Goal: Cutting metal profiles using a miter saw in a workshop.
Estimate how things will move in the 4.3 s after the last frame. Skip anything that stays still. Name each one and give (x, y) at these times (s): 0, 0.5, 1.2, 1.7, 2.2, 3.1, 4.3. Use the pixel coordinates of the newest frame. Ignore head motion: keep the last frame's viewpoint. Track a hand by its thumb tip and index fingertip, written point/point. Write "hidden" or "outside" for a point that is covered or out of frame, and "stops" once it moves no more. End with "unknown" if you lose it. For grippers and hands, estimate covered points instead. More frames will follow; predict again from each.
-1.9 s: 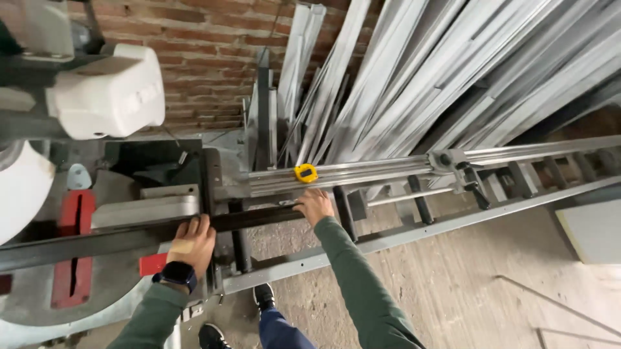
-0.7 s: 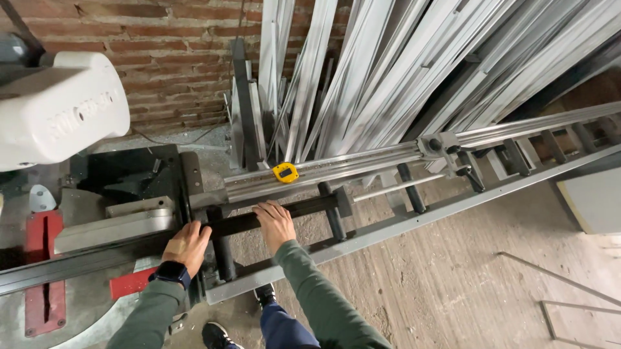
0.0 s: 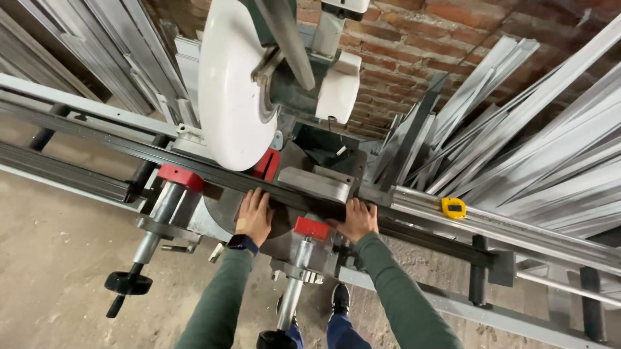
long dark metal profile: (228, 178) (241, 179) (251, 177) (202, 156) stops
miter saw head with lever handle: (277, 82) (277, 82) (291, 105) (242, 132) (255, 129) (271, 135) (279, 141)
left hand: (270, 211)/(266, 194) (78, 46)/(66, 33) (223, 117)/(206, 93) outside outside outside outside
right hand: (330, 224)/(350, 205) (331, 225)/(352, 205) (331, 215)/(350, 195) stops

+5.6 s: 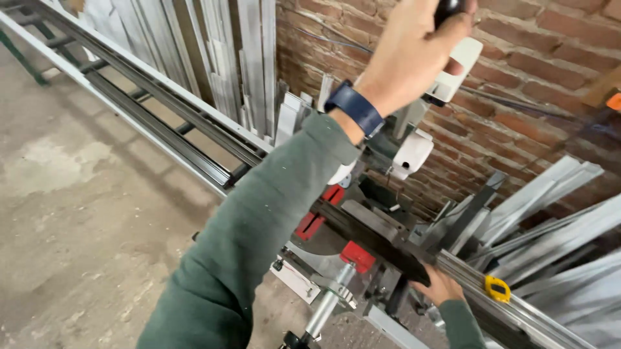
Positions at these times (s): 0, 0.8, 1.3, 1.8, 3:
long dark metal profile: (184, 110) (184, 110) (184, 110) (184, 110) (246, 170)
short dark metal profile: (417, 271) (138, 166) (150, 88) (164, 103) (184, 120)
left hand: (473, 22)/(475, 3) (166, 173)/(170, 157) (160, 112)/(171, 98) (171, 121)/(182, 116) (201, 108)/(210, 104)
right hand: (413, 282)/(428, 263) (219, 222)/(231, 192) (203, 140)/(211, 122) (204, 148)/(214, 136) (191, 139)/(201, 134)

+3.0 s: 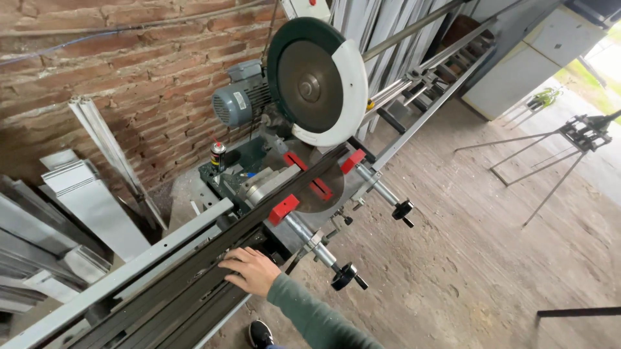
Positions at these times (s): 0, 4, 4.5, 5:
long dark metal profile: (209, 254) (323, 163) (303, 169) (303, 168)
miter saw head with lever handle: (312, 85) (312, 85) (346, 70) (387, 52)
left hand: (68, 328)/(61, 312) (279, 158)/(271, 156) unknown
right hand: (226, 279)/(220, 266) (344, 140)/(347, 137) (334, 142)/(340, 141) (335, 136)/(340, 135)

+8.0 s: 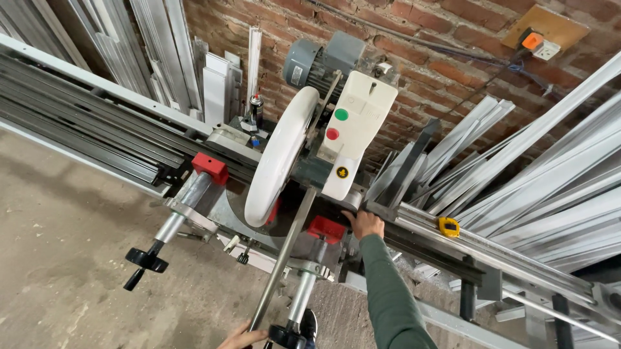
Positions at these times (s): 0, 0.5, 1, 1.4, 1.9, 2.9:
long dark metal profile: (228, 160) (227, 159) (230, 159) (67, 100) stops
miter saw head with lever handle: hidden hidden (310, 148) (314, 105) (330, 97) (330, 97)
short dark metal profile: hidden hidden hidden (369, 226) (385, 240) (25, 133)
right hand: (344, 212)/(360, 220) (343, 211)/(359, 219) (343, 210)/(358, 217) (368, 224)/(379, 215) (408, 248)/(411, 239) (110, 176)/(118, 153)

